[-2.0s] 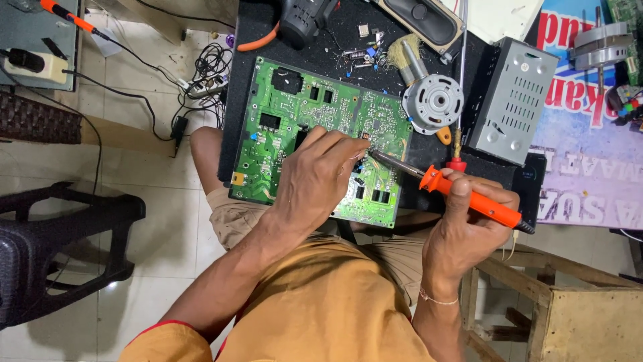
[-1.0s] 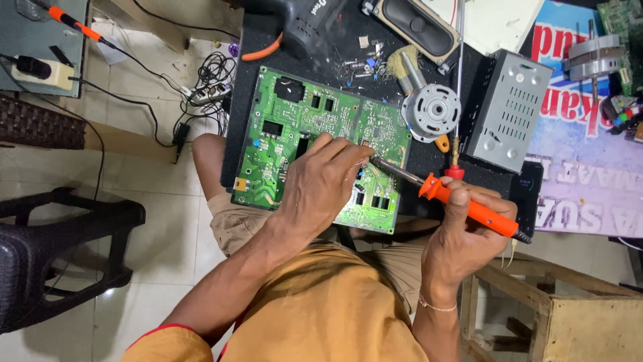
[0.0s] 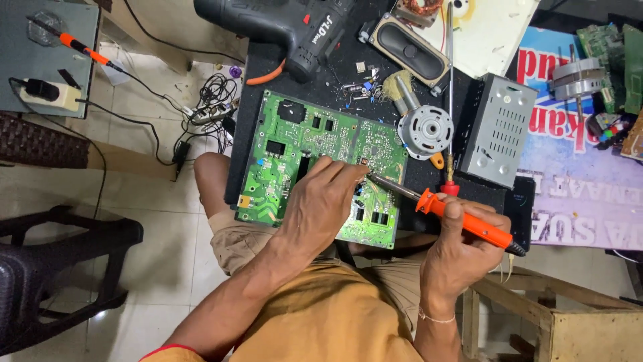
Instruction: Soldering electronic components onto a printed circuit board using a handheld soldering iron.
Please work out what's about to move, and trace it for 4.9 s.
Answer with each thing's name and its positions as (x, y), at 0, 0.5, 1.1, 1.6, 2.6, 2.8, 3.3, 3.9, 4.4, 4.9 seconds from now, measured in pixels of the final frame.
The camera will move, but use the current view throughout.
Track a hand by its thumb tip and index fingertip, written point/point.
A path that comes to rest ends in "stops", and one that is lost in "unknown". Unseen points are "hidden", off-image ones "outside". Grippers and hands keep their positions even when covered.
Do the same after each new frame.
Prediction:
orange-handled soldering iron with thick metal shaft: (437, 205) (437, 206) (437, 206) (440, 208) (449, 212) stops
left hand: (354, 179)/(363, 168) (357, 181)/(365, 169) (359, 181)/(366, 172) (354, 181)/(368, 177) stops
right hand: (453, 202)/(465, 209) (453, 202)/(465, 211) (453, 203)/(466, 214) (454, 204)/(466, 215) (472, 209)/(478, 220) (473, 210)/(480, 222) (477, 209)/(480, 220) (472, 209)/(480, 219) stops

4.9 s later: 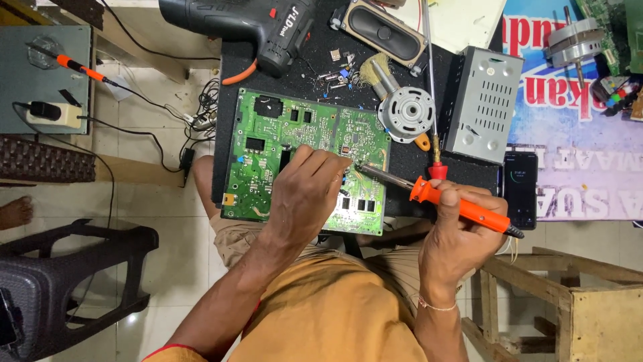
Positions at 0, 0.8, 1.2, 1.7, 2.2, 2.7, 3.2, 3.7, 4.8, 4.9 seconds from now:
orange-handled soldering iron with thick metal shaft: (430, 193) (428, 191) (427, 191) (422, 185) stops
right hand: (446, 186)/(458, 198) (442, 186)/(455, 198) (439, 187)/(454, 197) (435, 180)/(448, 189) (435, 177)/(449, 186) (431, 176)/(445, 186) (433, 175)/(447, 186) stops

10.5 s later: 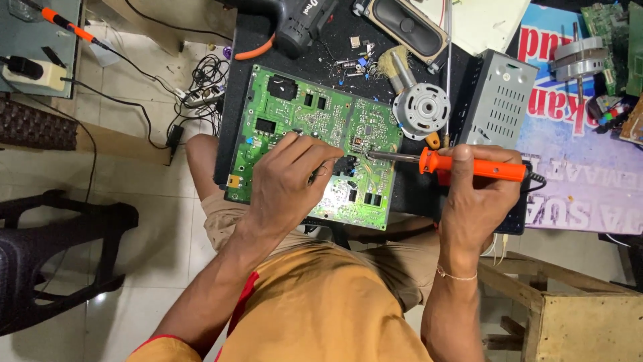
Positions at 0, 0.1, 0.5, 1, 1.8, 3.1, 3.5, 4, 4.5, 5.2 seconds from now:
orange-handled soldering iron with thick metal shaft: (440, 163) (438, 161) (436, 157) (436, 162) (434, 162) (435, 156) (438, 154) (436, 146) (430, 141) (426, 144)
right hand: (465, 144)/(469, 156) (466, 140)/(468, 152) (466, 140)/(469, 146) (465, 148)/(474, 154) (459, 146)/(474, 152) (464, 140)/(473, 145) (465, 133)/(474, 141) (459, 121)/(468, 128) (449, 115)/(462, 120) (447, 121)/(459, 125)

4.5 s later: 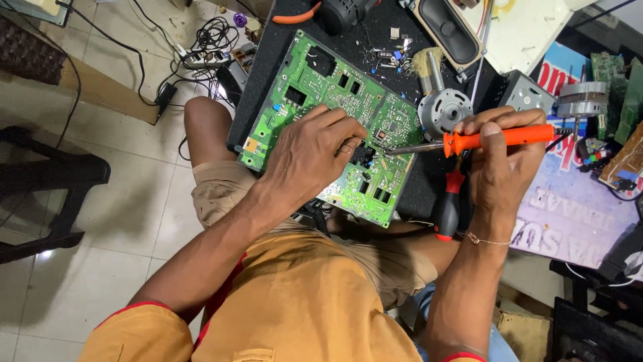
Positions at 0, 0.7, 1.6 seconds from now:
right hand: (488, 121)/(499, 128) (487, 125)/(495, 132) (492, 136)/(498, 142)

